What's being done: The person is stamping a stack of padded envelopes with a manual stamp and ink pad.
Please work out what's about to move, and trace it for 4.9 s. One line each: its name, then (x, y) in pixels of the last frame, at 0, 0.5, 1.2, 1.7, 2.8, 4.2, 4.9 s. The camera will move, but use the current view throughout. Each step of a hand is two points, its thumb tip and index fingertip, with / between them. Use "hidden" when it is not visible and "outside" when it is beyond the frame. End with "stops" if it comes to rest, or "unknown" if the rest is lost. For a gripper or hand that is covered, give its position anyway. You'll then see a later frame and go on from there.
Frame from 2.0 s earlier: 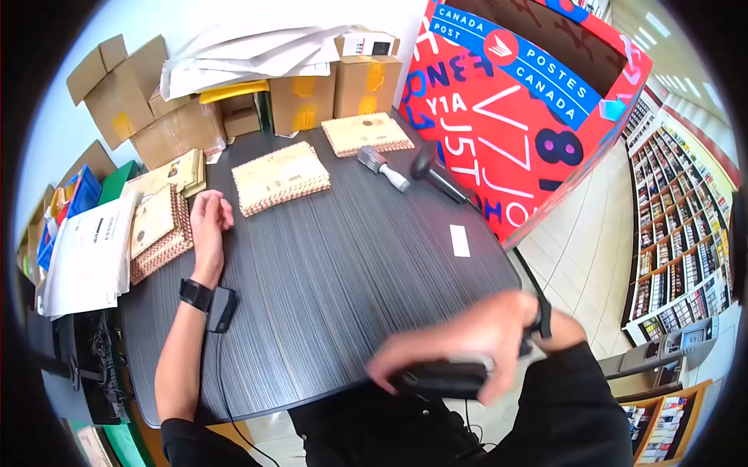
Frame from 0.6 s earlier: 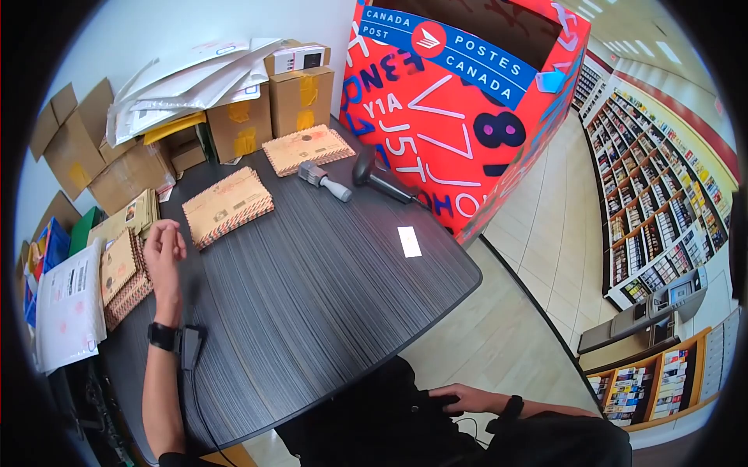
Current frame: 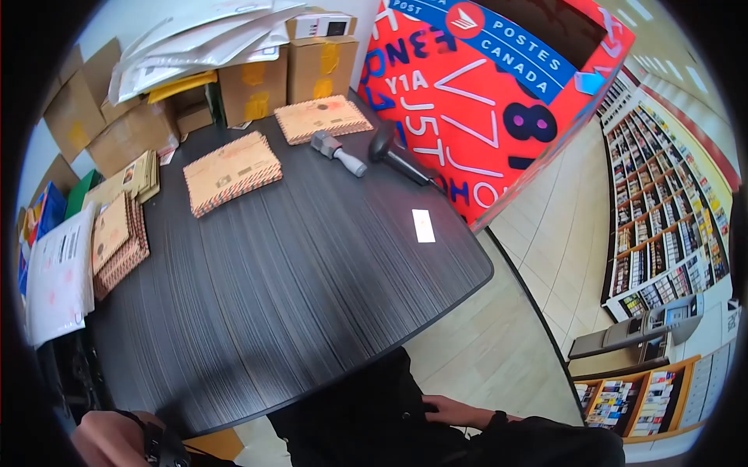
grey-handled manual stamp: (338, 153) (338, 153) (338, 153) (335, 152) (269, 246) hidden (290, 224)
brown airmail envelope with dark emblem: (230, 169) (230, 169) (230, 169) (227, 169) (238, 296) (253, 285) (253, 285)
brown airmail envelope with bird print: hidden hidden hidden hidden (180, 208) (213, 173) (229, 321)
right hand: (420, 418)/(405, 403) (428, 416)/(415, 397) (462, 407)/(453, 391) (351, 163)/(362, 153) (229, 243)/(233, 228) unknown

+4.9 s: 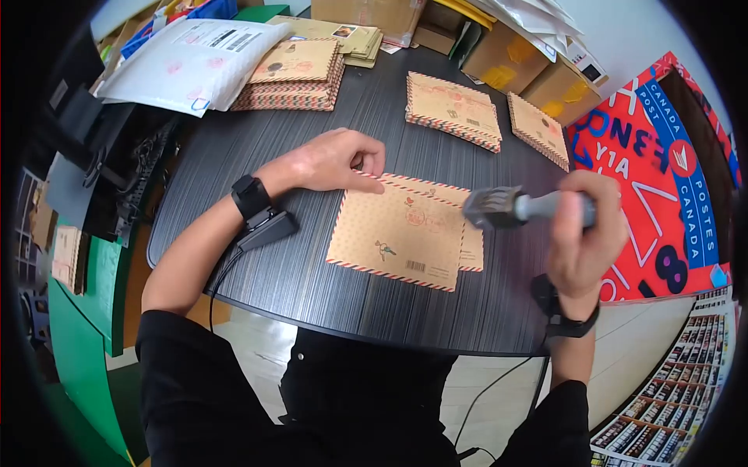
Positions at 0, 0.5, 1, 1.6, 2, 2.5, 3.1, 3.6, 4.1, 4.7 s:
grey-handled manual stamp: (524, 208) (517, 204) (527, 201) (525, 201) (536, 201) (534, 212) (534, 203) (524, 194) (530, 191) (446, 240)
brown airmail envelope with many red postmarks: (453, 107) (453, 107) (458, 104) (457, 101) (434, 170) (402, 236) (405, 239) (405, 239) (405, 239) hidden
brown airmail envelope with balloon print: hidden hidden hidden hidden (453, 109) (453, 109) (453, 109) (455, 106) (518, 126) (432, 279)
left hand: (379, 189)/(367, 175) (381, 180)/(363, 168) (422, 86)/(413, 72) (419, 66)/(415, 55) (390, 112)/(386, 114) (380, 175)/(363, 173) (401, 142)/(386, 143) (431, 89)/(422, 78) (449, 121)/(444, 112) (389, 157)/(380, 156)
right hand: (566, 188)/(564, 183) (556, 185)/(546, 192) (575, 198)/(563, 200) (576, 197)/(564, 201) (574, 198)/(563, 199) (567, 194)/(579, 192) (573, 188)/(560, 192) (574, 193)/(562, 196) (574, 193)/(563, 194) (501, 225)/(512, 214)

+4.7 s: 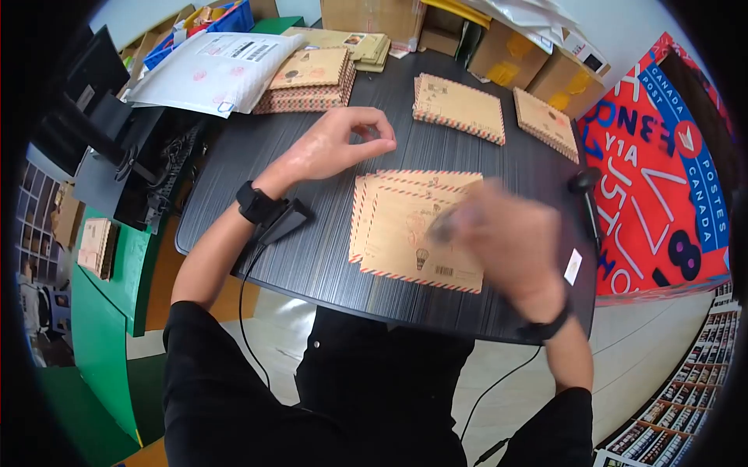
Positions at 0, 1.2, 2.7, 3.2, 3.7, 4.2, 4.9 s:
grey-handled manual stamp: (450, 224) hidden (531, 195) (553, 193) (564, 187) (465, 186) (547, 194)
brown airmail envelope with dark emblem: (459, 105) (464, 96) (441, 234) stops
brown airmail envelope with colored emblem: hidden hidden (459, 102) (453, 98) (437, 190) (424, 198) (419, 198)
left hand: (390, 146)/(383, 146) (431, 66)/(426, 62) (424, 76)/(417, 65) (426, 74)/(418, 67) (398, 226)/(401, 208) (375, 196)/(378, 184) (432, 96)/(421, 69)

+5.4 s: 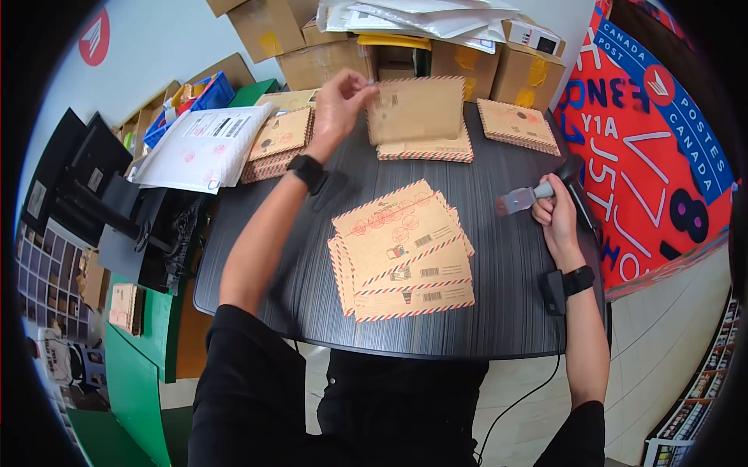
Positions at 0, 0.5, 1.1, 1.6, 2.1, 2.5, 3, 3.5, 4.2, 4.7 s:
grey-handled manual stamp: (527, 198) (435, 214) (526, 186) hidden hidden hidden (514, 180) (409, 216) (510, 192) (516, 189)
brown airmail envelope with dark emblem: (416, 111) (403, 241) (407, 240) (407, 240) (407, 240) (407, 240) hidden hidden hidden hidden
brown airmail envelope with balloon print: hidden (420, 135) (420, 135) (419, 126) (414, 134) (402, 101) (404, 240) stops
brown airmail envelope with bird print: hidden hidden hidden hidden hidden (414, 139) (414, 139) (414, 139) (418, 139) (418, 116)
left hand: (376, 96)/(367, 92) (341, 296)/(342, 277) (393, 125)/(383, 110) (384, 110)/(374, 99) (373, 120)/(366, 116) (361, 98)/(355, 95) (356, 267)/(357, 256) (328, 194)/(320, 201) (380, 131)/(370, 132) (357, 109)/(352, 112)
right hand: (554, 175)/(542, 183) (460, 186)/(469, 179) (547, 172)/(538, 182) unknown

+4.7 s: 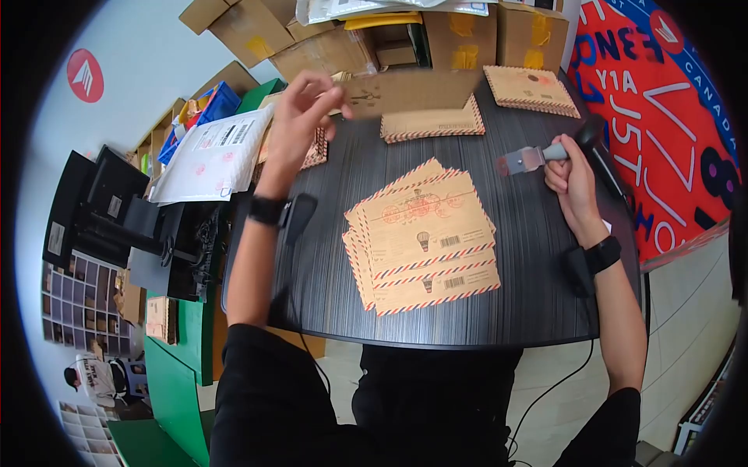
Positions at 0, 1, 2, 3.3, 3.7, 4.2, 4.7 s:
grey-handled manual stamp: (534, 158) (380, 220) (540, 147) (516, 132) (413, 204) (545, 130) (536, 142)
brown airmail envelope with bird print: (411, 92) (411, 224) (416, 221) hidden hidden hidden hidden
brown airmail envelope with dark tower print: hidden (430, 112) (430, 112) (421, 223) stops
left hand: (344, 96)/(341, 100) (371, 206)/(368, 212) (379, 120)/(377, 127) (351, 198)/(354, 201) (347, 192)/(352, 196) (358, 186)/(365, 182) (392, 128)/(383, 130)
right hand: (566, 138)/(554, 145) (380, 188)/(388, 175) (571, 127)/(561, 137) (552, 97)/(541, 97) (414, 187)/(420, 172) (572, 121)/(562, 129) (567, 123)/(558, 131)

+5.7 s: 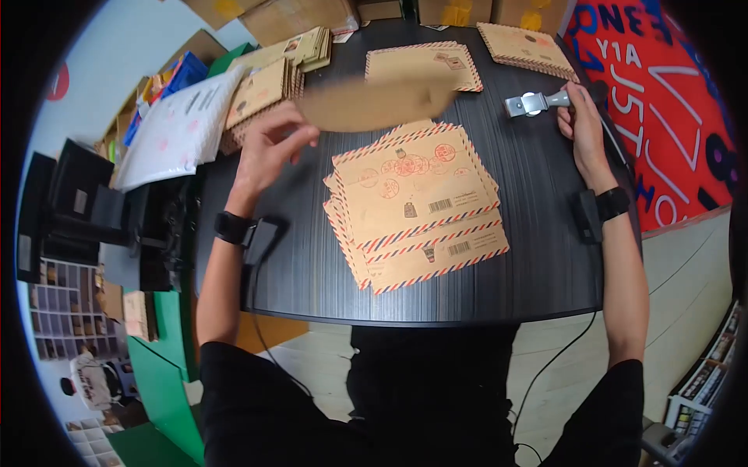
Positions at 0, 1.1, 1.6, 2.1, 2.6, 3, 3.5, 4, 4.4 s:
grey-handled manual stamp: (539, 104) (510, 99) (535, 104) (536, 105) (535, 107) (534, 107) (508, 42) (447, 134) (537, 106)
brown airmail envelope with balloon print: (376, 104) (411, 184) (411, 184) (411, 184) (411, 184) (411, 184) hidden hidden hidden
brown airmail envelope with postage print: (418, 63) (418, 63) (419, 67) (419, 69) (400, 57) (413, 144) (412, 195) stops
left hand: (313, 132)/(317, 122) (317, 138)/(330, 138) (368, 76)/(360, 87) (366, 77)/(362, 82) (348, 67)/(349, 72) (328, 145)/(326, 143) (326, 132)/(333, 147) (326, 129)/(335, 134) (339, 111)/(347, 112)
right hand: (572, 84)/(560, 91) (533, 69)/(528, 82) (570, 85)/(560, 93) (569, 85)/(560, 93) (568, 85)/(560, 95) (567, 86)/(557, 95) outside (459, 84)/(467, 87) (567, 82)/(560, 95)

